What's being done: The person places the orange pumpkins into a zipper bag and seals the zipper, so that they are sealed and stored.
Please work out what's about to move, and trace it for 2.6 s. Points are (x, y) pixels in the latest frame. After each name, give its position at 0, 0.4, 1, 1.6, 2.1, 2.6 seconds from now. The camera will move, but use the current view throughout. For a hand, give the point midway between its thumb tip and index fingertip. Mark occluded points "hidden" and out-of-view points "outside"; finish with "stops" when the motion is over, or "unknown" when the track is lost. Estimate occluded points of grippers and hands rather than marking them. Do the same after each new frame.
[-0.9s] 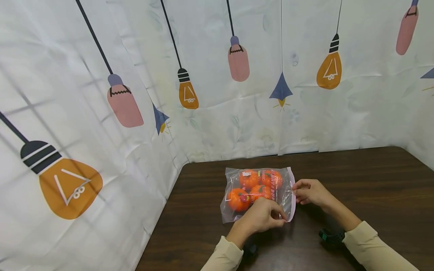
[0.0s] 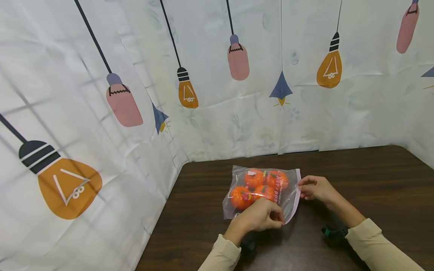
clear zipper bag of orange pumpkins: (262, 193) (266, 192) (272, 190) (274, 185) (274, 183) hidden
left hand: (278, 228) (278, 229) (276, 230) (268, 223) (266, 219) unknown
right hand: (293, 189) (299, 185) (310, 181) (314, 179) (314, 180) unknown

